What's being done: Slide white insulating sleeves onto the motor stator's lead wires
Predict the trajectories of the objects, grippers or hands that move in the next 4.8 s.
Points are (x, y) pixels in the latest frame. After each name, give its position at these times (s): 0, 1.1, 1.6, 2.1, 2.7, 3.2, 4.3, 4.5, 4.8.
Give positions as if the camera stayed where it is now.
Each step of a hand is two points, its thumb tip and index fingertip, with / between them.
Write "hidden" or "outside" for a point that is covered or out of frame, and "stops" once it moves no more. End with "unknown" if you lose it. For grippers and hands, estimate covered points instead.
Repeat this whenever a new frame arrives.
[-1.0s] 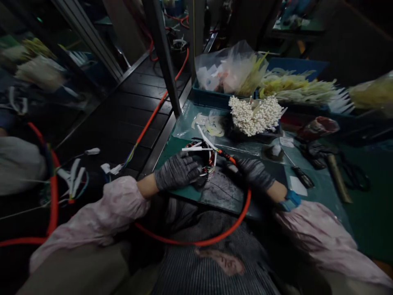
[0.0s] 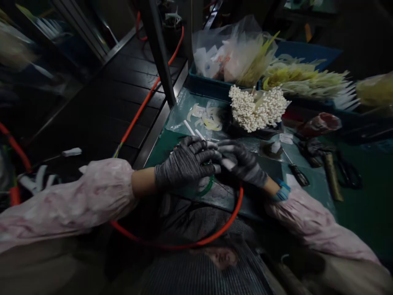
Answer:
motor stator with orange cable and sleeved leads: (198, 162) hidden (191, 158) (191, 161) (189, 158) (188, 158) (189, 172) stops
left hand: (212, 170)/(219, 171) (180, 103)/(181, 111) (208, 108)/(198, 110) (179, 149)/(190, 137) (191, 175)/(195, 170) (176, 150)/(176, 133) (187, 192)/(185, 163) (187, 195)/(185, 163) (189, 197)/(187, 163)

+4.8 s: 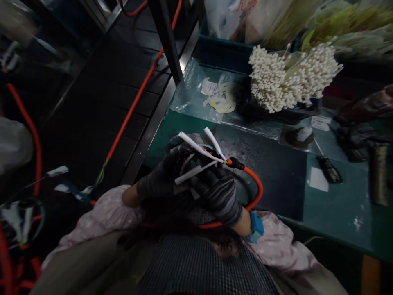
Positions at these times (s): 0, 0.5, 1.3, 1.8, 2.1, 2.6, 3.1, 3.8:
motor stator with orange cable and sleeved leads: (193, 159) (193, 157) (195, 159) (199, 160) (200, 162) (203, 160) (212, 159) (216, 155)
left hand: (191, 184)/(189, 149) (192, 180)/(187, 147) (195, 184)/(193, 145) (199, 185)/(195, 149) (203, 183)/(202, 150) (205, 184)/(196, 150) (214, 178)/(211, 150) (213, 172)/(214, 143)
right hand: (191, 182)/(184, 179) (206, 190)/(192, 189) (206, 171)/(204, 150) (211, 167)/(212, 146) (211, 169)/(215, 145) (211, 178)/(210, 162) (228, 177)/(232, 152) (221, 166)/(226, 148)

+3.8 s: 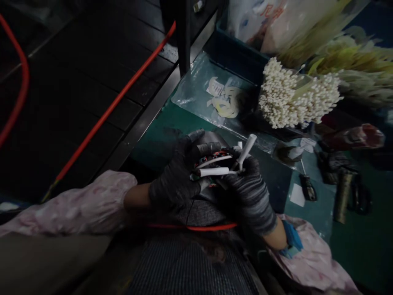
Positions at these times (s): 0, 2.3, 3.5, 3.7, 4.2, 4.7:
motor stator with orange cable and sleeved leads: (214, 159) (210, 144) (205, 143) stops
left hand: (208, 176)/(217, 148) (207, 161)/(207, 155) (209, 162)/(207, 157) (209, 160)/(208, 156) (211, 160)/(209, 156) (192, 151)/(201, 153)
right hand: (216, 171)/(224, 154) (216, 184)/(212, 177) (221, 153)/(218, 150) (213, 162)/(212, 160) (203, 169)/(197, 170) (215, 140)/(224, 122)

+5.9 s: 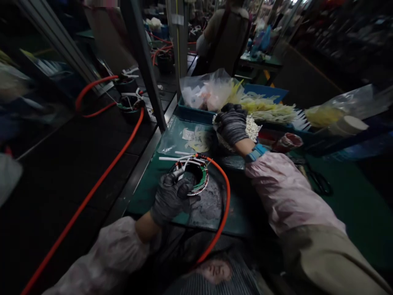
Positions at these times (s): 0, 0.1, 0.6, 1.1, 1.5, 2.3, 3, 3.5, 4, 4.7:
motor stator with orange cable and sleeved leads: (192, 176) (191, 176) (196, 176) (197, 175) (197, 174) (196, 173) (189, 175) (189, 176) (189, 176) (199, 198)
small white glue bottle: (254, 164) (254, 164) (254, 164) (254, 164) (254, 164) (254, 164) (254, 164) (258, 163) (261, 157) (218, 225)
thin white cable tie: hidden hidden (214, 162) (212, 163) (213, 161) (212, 162) hidden hidden hidden (226, 225)
thin white cable tie: hidden hidden hidden (212, 200) (201, 182) hidden hidden (195, 194) (195, 194) (208, 241)
left hand: (195, 195)/(188, 188) (195, 194)/(188, 187) (195, 194)/(193, 185) (195, 194)/(192, 184) (195, 194)/(195, 186) (195, 193)/(196, 187) (193, 192)/(193, 191) unknown
right hand: (215, 124)/(217, 120) (216, 122)/(217, 120) (260, 117)/(261, 120) (232, 204)/(230, 205) (197, 187)/(198, 177) (198, 189)/(195, 188) (194, 173)/(190, 175) (257, 163)/(263, 164) (261, 159)/(263, 160) (216, 226)/(213, 211)

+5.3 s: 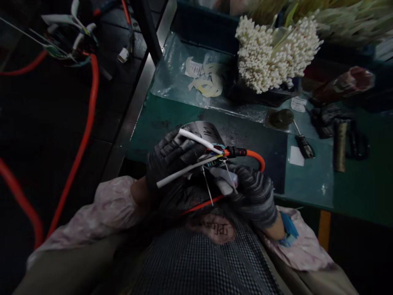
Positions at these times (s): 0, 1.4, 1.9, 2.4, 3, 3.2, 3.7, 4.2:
motor stator with orange cable and sleeved leads: (201, 150) (215, 139) (202, 145) (201, 146) (202, 149) (202, 149) (203, 151) (202, 144)
small white glue bottle: (225, 176) (315, 128) (292, 112) stops
black-handled screwdriver: (303, 144) hidden hidden (298, 180) (251, 185) stops
thin white cable tie: (230, 176) (258, 150) (242, 167) (241, 169) (228, 161) (227, 161) stops
thin white cable tie: (208, 188) (215, 176) (199, 183) (203, 182) (206, 185) (206, 185) (207, 186) (204, 177)
left hand: (194, 167)/(208, 146) (247, 125)/(243, 117) (208, 155)/(232, 125) (208, 152)/(220, 126) (205, 157)/(211, 131) (205, 157)/(211, 132) (204, 158)/(211, 134) (203, 158)/(214, 126)
right hand: (223, 175)/(221, 167) (299, 136)/(293, 128) (290, 127)/(305, 108) (282, 185)/(276, 167) (234, 187)/(214, 174) (232, 187)/(211, 172) unknown

